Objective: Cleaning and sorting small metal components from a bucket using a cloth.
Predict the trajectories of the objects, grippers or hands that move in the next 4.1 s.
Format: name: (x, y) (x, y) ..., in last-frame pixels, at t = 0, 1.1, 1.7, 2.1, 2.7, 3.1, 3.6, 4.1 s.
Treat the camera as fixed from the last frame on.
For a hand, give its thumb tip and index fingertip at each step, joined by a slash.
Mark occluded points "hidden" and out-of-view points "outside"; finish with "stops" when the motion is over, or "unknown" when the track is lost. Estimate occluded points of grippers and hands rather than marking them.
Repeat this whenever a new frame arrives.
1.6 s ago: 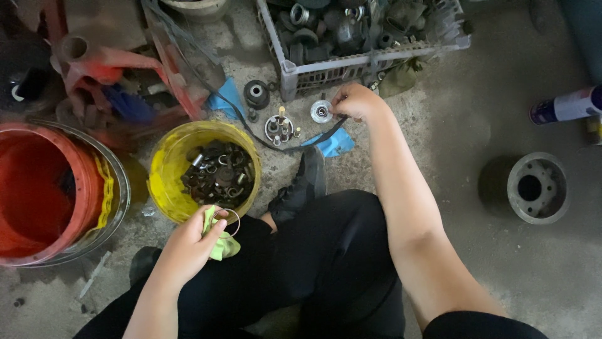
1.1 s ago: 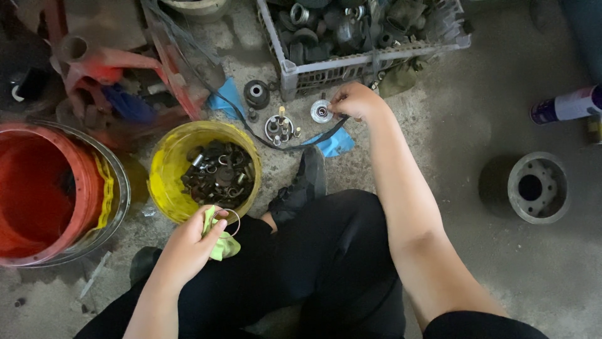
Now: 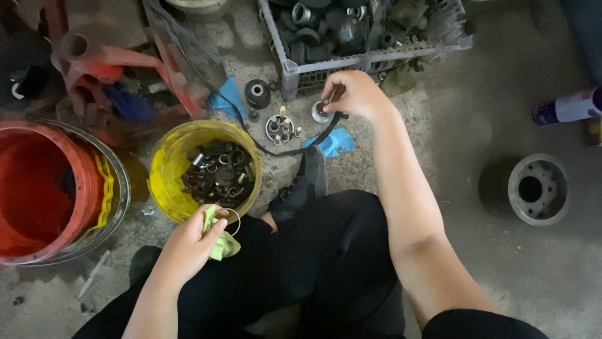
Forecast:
flat silver washer: (321, 112) (320, 113) (321, 112) (321, 112) (319, 115) (305, 123) stops

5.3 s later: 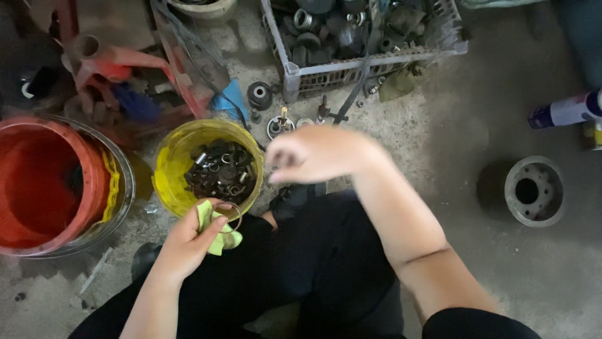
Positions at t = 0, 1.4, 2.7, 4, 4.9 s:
light green cloth: (219, 234) (219, 222) (217, 223) (225, 222) (223, 223)
thin metal ring: (228, 217) (333, 106) hidden hidden hidden
left hand: (223, 218)/(224, 204) (230, 218)/(229, 210) (229, 221)/(229, 213) (235, 221)/(234, 215) (235, 221)/(234, 214)
right hand: (272, 178)/(271, 167) (341, 109)/(343, 108) (340, 110)/(349, 114) (314, 137)/(315, 126) (311, 136)/(310, 125)

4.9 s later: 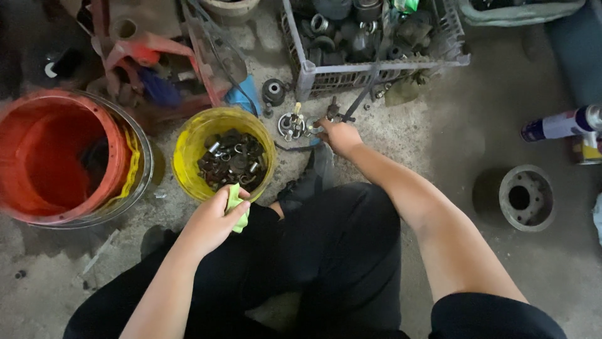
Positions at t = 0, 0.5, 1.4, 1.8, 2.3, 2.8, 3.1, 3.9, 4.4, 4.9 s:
flat silver washer: (313, 125) (312, 125) (337, 98) (339, 108) (336, 105) (333, 111) stops
right hand: (318, 136)/(317, 126) (316, 134)/(323, 128) (347, 98)/(348, 97) (351, 106)/(359, 110) (347, 106)/(357, 111) (343, 112)/(350, 116) (343, 112)/(351, 118) (344, 111)/(346, 115) (351, 110)/(345, 120) (358, 142)/(364, 149)

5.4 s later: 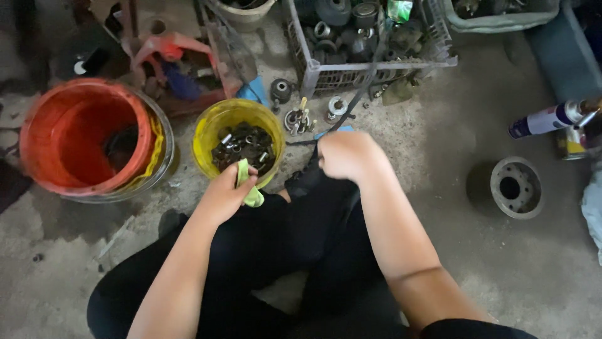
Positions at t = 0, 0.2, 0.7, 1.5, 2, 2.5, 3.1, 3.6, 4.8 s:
light green cloth: (248, 184) (245, 176) (217, 162) (221, 153) (230, 147) (211, 159) (258, 113) (238, 148) (227, 155)
left hand: (255, 178)/(254, 173) (245, 163)/(248, 160) (198, 149)/(218, 137) (210, 156)/(212, 148) (208, 154)/(230, 149) (208, 164)/(196, 144) (207, 165)/(172, 134) (209, 163)/(199, 148) (197, 160)/(208, 149)
right hand: (323, 165)/(329, 165) (299, 143)/(303, 140) (234, 156)/(222, 148) (236, 146)/(236, 141) (240, 142)/(233, 137) (247, 130)/(241, 155) (272, 93)/(260, 89) (251, 151)/(247, 150) (243, 127)/(229, 128)

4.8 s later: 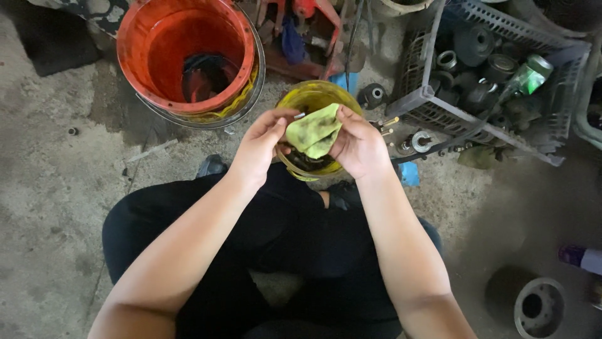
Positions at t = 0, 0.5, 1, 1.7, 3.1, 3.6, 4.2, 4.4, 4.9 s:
light green cloth: (313, 130) (312, 138) (301, 141) (313, 136) (305, 126) (301, 126) (306, 135) (309, 138) (297, 137)
left hand: (282, 121)/(296, 115) (296, 140)/(301, 133) (285, 124)/(295, 128) (299, 137)/(314, 135) (295, 139)/(303, 118) (298, 137)/(299, 125) (297, 148)/(298, 138) (301, 154)/(305, 146) (292, 139)/(295, 132)
right hand: (342, 110)/(328, 105) (337, 117)/(321, 115) (305, 149)/(304, 130) (323, 150)/(321, 116) (317, 139)/(331, 136) (309, 144)/(320, 135) (312, 147)/(317, 138) (319, 145)/(322, 141) (311, 144)/(310, 144)

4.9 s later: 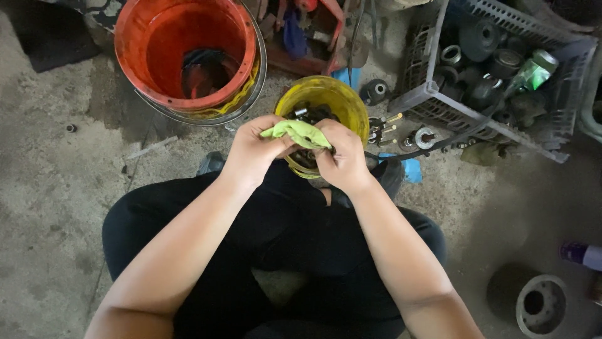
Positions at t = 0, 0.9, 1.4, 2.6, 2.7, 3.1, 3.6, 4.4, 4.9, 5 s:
light green cloth: (299, 133) (303, 118) (314, 105) (314, 127) (314, 122) (309, 128) (323, 115) (322, 162) (347, 130) (358, 126)
small dark steel part: hidden hidden hidden hidden hidden hidden hidden (284, 122) (307, 132) (319, 126)
left hand: (294, 136)/(297, 128) (291, 120)/(279, 95) (306, 136)/(301, 135) (298, 141)/(294, 126) (298, 140)/(295, 130) (291, 124)/(294, 141) (306, 137)/(300, 118) (277, 127)/(278, 125) (298, 140)/(293, 124) (304, 140)/(298, 121)
right hand: (313, 140)/(312, 140) (312, 130)/(317, 126) (322, 123)/(316, 118) (319, 146)/(319, 124) (321, 151)/(319, 122) (315, 147)/(314, 129) (330, 121)/(324, 110) (329, 163)/(308, 146) (319, 135)/(323, 126) (333, 132)/(338, 123)

